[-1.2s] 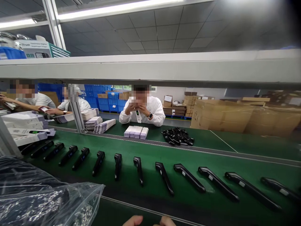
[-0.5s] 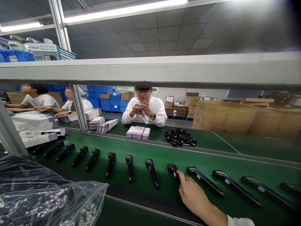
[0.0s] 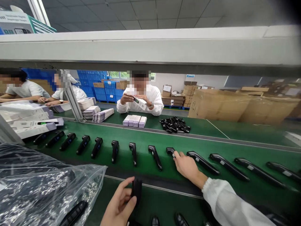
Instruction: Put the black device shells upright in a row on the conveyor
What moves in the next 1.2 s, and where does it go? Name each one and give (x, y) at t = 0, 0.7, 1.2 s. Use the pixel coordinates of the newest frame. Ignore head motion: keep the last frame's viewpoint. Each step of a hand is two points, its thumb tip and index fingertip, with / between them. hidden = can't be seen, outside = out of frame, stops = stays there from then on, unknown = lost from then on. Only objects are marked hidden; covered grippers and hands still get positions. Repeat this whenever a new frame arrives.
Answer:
right hand: (176, 159)/(176, 156) (170, 166)/(168, 163) (175, 162)/(173, 154)

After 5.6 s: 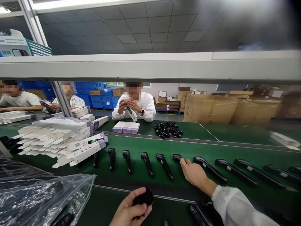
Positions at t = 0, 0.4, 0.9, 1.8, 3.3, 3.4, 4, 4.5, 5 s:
black plastic shell cover: (143, 199) (143, 202) (173, 194) (202, 175) hidden hidden hidden hidden hidden
black plastic shell cover: hidden hidden hidden (166, 204) (177, 186) (174, 187) (189, 193) (206, 179) hidden
left hand: (145, 200)/(143, 190) (149, 204)/(146, 191) (180, 192)/(179, 198) (173, 202)/(172, 195) (182, 192)/(178, 191) (181, 191)/(177, 189) (191, 200)/(191, 201) outside/(180, 225) (169, 170)/(171, 176)
right hand: (185, 166)/(184, 162) (190, 165)/(189, 162) (175, 187)/(171, 185) (210, 181)/(200, 170) (221, 184)/(210, 169) (219, 182)/(210, 168) (190, 202)/(184, 191) (205, 182)/(201, 170) (183, 176)/(184, 164)

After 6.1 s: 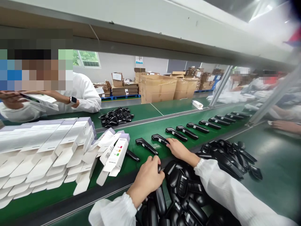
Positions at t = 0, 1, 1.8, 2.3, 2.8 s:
black plastic shell cover: (159, 169) hidden (157, 151) (164, 148) hidden
flat white and purple carton: (117, 154) (117, 154) (122, 141) (139, 134) (139, 134)
left hand: (159, 171)/(161, 166) (155, 180)/(160, 176) (133, 158)/(140, 145) (128, 125)/(127, 121) (166, 170)/(164, 163)
right hand: (169, 145)/(165, 141) (160, 149)/(159, 145) (158, 149)/(156, 142) (165, 149)/(164, 147) (162, 144)/(164, 143)

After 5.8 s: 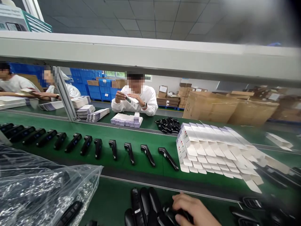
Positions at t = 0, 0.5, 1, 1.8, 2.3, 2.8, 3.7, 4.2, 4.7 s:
black plastic shell cover: (177, 210) (187, 164) hidden hidden hidden hidden hidden hidden hidden
black plastic shell cover: hidden hidden (190, 213) (195, 177) (197, 177) (199, 163) hidden hidden hidden
black plastic shell cover: hidden hidden hidden hidden hidden (198, 190) (192, 165) (200, 163) hidden
black plastic shell cover: hidden hidden hidden hidden hidden hidden hidden (197, 204) (194, 182)
right hand: (180, 216)/(176, 213) (191, 164)/(184, 159) (192, 167)/(190, 156) (199, 161)/(201, 160) (199, 179)/(193, 174) (199, 165)/(196, 159) (196, 164)/(193, 160) (200, 165)/(197, 159) (193, 188)/(186, 180)

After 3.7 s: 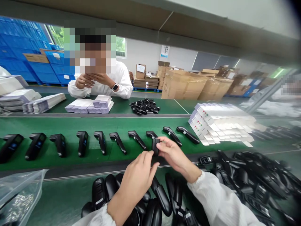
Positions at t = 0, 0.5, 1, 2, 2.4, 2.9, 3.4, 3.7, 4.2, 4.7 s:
black plastic shell cover: (155, 147) (168, 141) hidden hidden hidden hidden hidden hidden hidden hidden
black plastic shell cover: hidden (158, 181) (156, 163) hidden hidden hidden hidden hidden hidden hidden
black plastic shell cover: hidden (165, 202) (165, 202) (154, 165) (162, 143) hidden hidden hidden hidden hidden
black plastic shell cover: hidden hidden hidden hidden hidden (145, 180) (152, 175) (151, 169) (166, 153) (180, 139)
black plastic shell cover: hidden hidden hidden hidden hidden hidden (175, 186) (175, 186) (175, 186) (174, 180)
left hand: (155, 165)/(155, 156) (154, 184)/(156, 182) (152, 168)/(153, 163) (147, 160)/(149, 165) (140, 190)/(144, 175) (138, 182)/(148, 181) (148, 174)/(155, 175) (151, 171)/(152, 172) (169, 156)/(164, 157) (180, 182)/(179, 174)
right hand: (158, 145)/(157, 141) (167, 143)/(165, 137) (153, 170)/(148, 163) (153, 163)/(149, 160) (162, 146)/(157, 141) (175, 136)/(173, 129) (181, 135)/(181, 130) (176, 138)/(175, 134) (170, 156)/(163, 153) (182, 141)/(177, 133)

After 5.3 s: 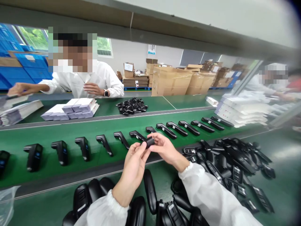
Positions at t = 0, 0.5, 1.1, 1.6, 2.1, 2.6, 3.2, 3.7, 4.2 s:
black plastic shell cover: (148, 143) (166, 136) hidden hidden hidden hidden hidden hidden hidden
black plastic shell cover: hidden hidden (152, 152) (171, 137) hidden hidden hidden hidden hidden
black plastic shell cover: hidden hidden (158, 202) (158, 202) (159, 181) (165, 140) hidden hidden hidden
black plastic shell cover: hidden hidden hidden hidden hidden hidden (150, 177) (156, 144) (172, 136)
left hand: (145, 143)/(140, 146) (150, 182)/(152, 172) (153, 152)/(148, 157) (170, 175)/(165, 164) (160, 176)/(156, 176) (157, 178)/(152, 163) (150, 166)/(148, 169) (154, 158)/(151, 151) unknown
right hand: (149, 149)/(147, 138) (167, 137)/(164, 131) (173, 132)/(172, 129) (169, 138)/(166, 134) (172, 135)/(173, 132) (164, 144)/(159, 140) (170, 132)/(170, 130) (158, 143)/(154, 136) (171, 136)/(170, 132)

